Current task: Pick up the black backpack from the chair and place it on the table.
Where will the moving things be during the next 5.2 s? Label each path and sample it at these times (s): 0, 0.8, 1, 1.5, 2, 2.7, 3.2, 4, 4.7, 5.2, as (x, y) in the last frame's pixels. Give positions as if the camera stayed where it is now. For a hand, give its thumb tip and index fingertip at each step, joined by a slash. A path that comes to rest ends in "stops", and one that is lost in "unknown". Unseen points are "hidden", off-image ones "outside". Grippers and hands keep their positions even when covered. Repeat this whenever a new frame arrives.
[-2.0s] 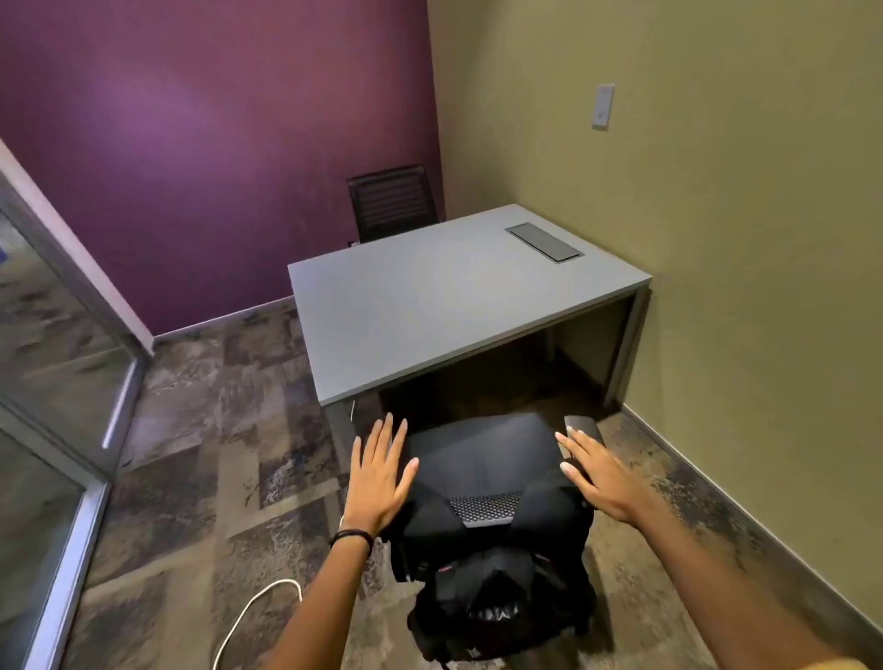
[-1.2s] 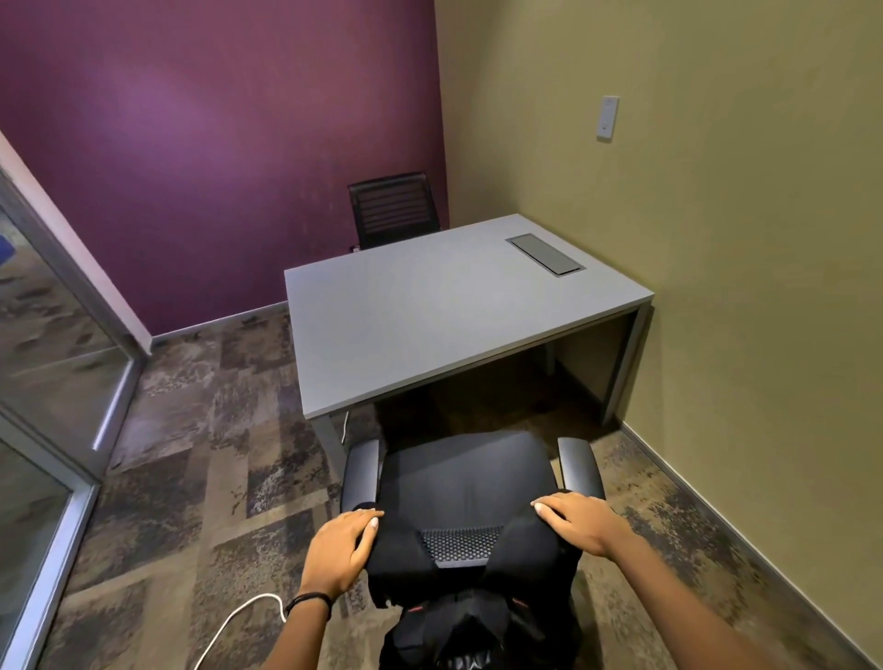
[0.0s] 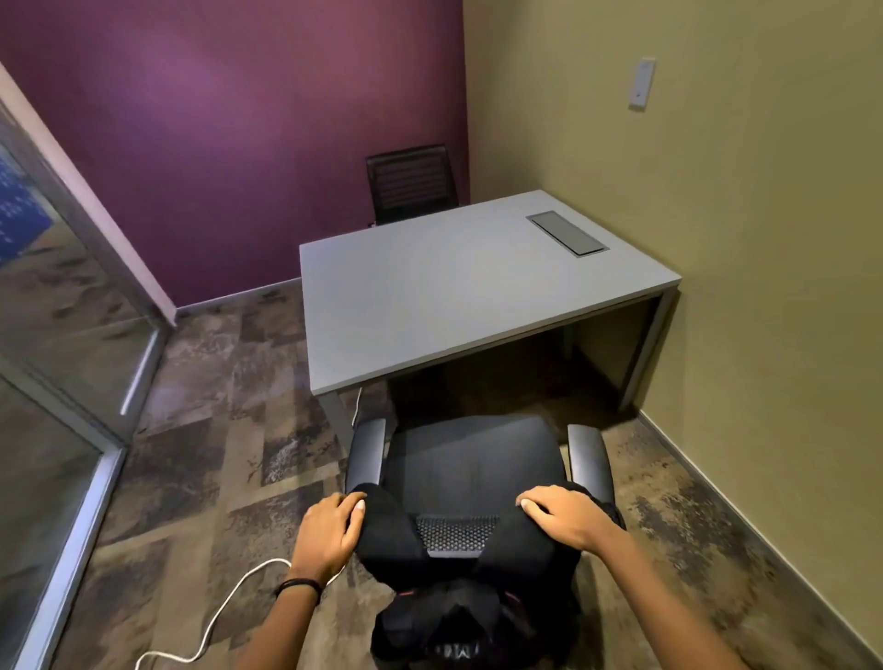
black backpack: (472, 619) (472, 619) (472, 619) (472, 619) (447, 627) (443, 636) (442, 633) (442, 629) (483, 654) (490, 650)
left hand: (360, 499)/(364, 494) (348, 477)/(359, 480) (349, 482)/(361, 479) (380, 490)/(365, 488) (352, 490)/(332, 483) (321, 493)/(315, 485) (307, 506)/(295, 491) (294, 564)/(279, 545) (404, 591)/(379, 563) outside/(420, 610)
right hand: (524, 499)/(517, 505) (511, 495)/(505, 504) (506, 497)/(504, 507) (502, 506)/(502, 514) (499, 519)/(496, 515) (513, 550)/(514, 521) (536, 617)/(572, 574) (488, 611)/(503, 596) (524, 605)/(530, 627) (504, 640)/(530, 609)

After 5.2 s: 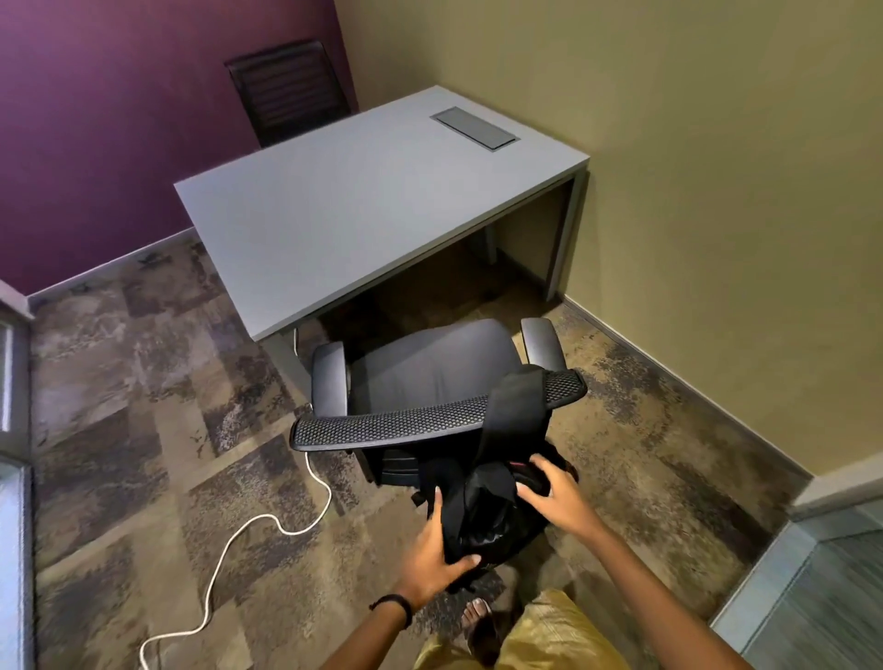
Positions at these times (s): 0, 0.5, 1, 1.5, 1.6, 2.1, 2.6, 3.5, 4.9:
black backpack: (494, 508) (492, 508) (540, 516) (610, 489) (626, 470) (692, 377) (703, 273) (626, 86) (545, 79)
left hand: (482, 553)/(436, 489) (446, 522)/(446, 473) (512, 469)/(520, 447) (600, 436)/(606, 419) (622, 419)/(628, 404) (686, 326)/(683, 313) (675, 218)/(675, 208) (591, 26)/(586, 25) (535, 60)/(494, 69)
right hand: (516, 486)/(529, 458) (541, 476)/(536, 453) (615, 463)/(600, 452) (692, 454)/(674, 447) (712, 440)/(691, 431) (764, 347)/(747, 340) (764, 218)/(755, 219) (670, 21)/(669, 31) outside

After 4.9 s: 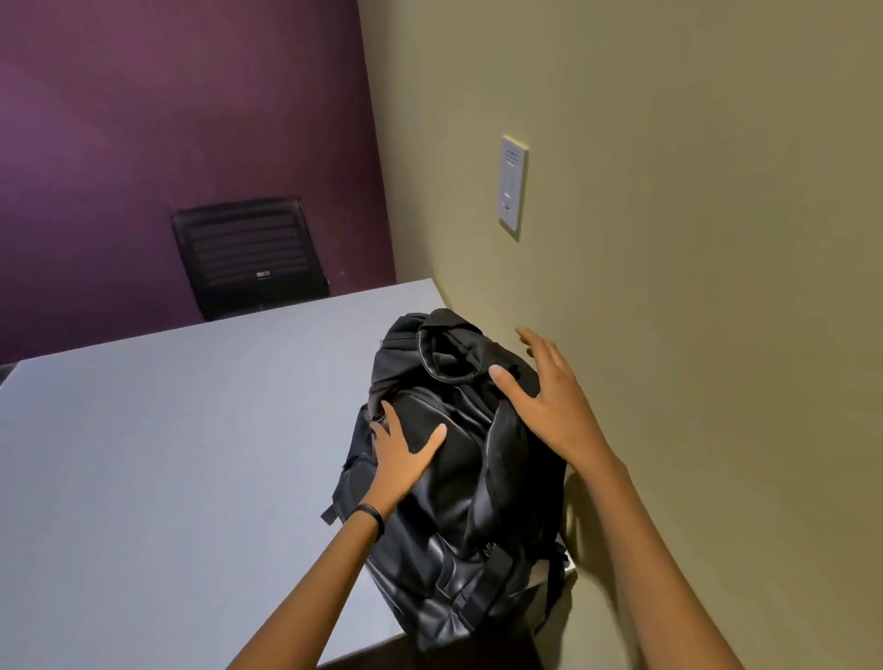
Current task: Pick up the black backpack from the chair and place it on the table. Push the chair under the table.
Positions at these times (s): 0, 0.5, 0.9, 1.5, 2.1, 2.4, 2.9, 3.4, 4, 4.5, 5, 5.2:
black backpack: (455, 477) (466, 475) (495, 464) (487, 472) (484, 456) stops
left hand: (446, 430)/(385, 398) (477, 434)/(417, 402) (526, 427)/(472, 382) (519, 475)/(475, 434) (504, 622)/(520, 595) outside outside outside unknown
right hand: (488, 367)/(512, 323) (514, 366)/(513, 352) (575, 380)/(575, 353) (564, 405)/(579, 363) (526, 613)/(514, 569) outside outside outside unknown

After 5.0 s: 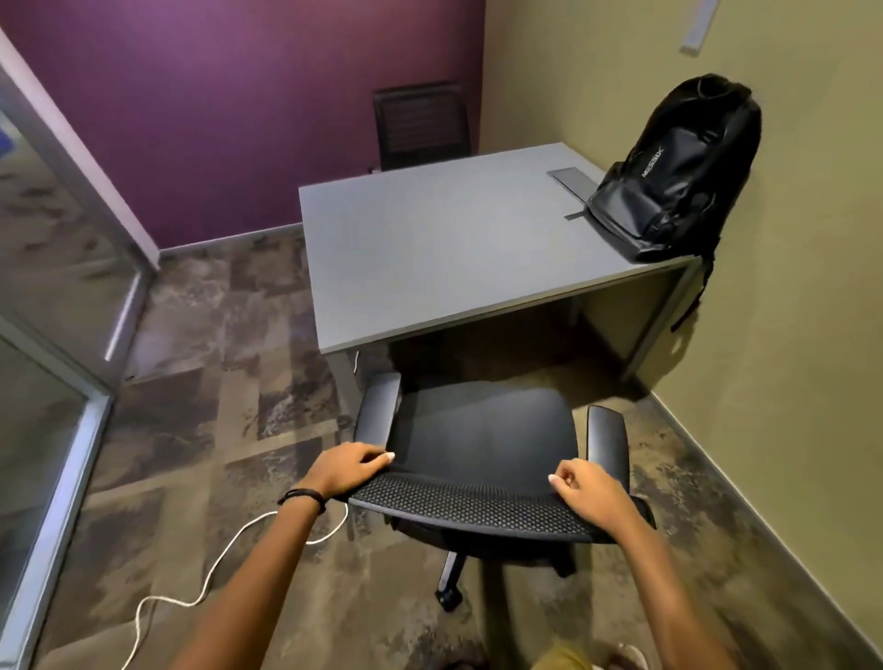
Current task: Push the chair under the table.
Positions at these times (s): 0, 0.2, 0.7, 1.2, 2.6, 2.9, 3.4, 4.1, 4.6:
black mesh office chair with armrests: (483, 472) (482, 468) (482, 472) (480, 467) (496, 407) (509, 390) (525, 375) (524, 367) (522, 349)
left hand: (393, 453)/(393, 460) (387, 459)/(389, 467) (369, 458)/(384, 478) (376, 436)/(390, 457) (426, 357)/(435, 372) (451, 336)/(460, 350) (493, 317)/(495, 338) (496, 304)/(498, 324) (497, 281)/(498, 299)
right hand: (551, 475)/(563, 492) (555, 472)/(571, 492) (562, 478)/(587, 513) (568, 472)/(580, 491) (604, 369)/(613, 380) (620, 331)/(633, 336) (636, 289)/(638, 300) (629, 258)/(624, 262) (617, 238)/(617, 248)

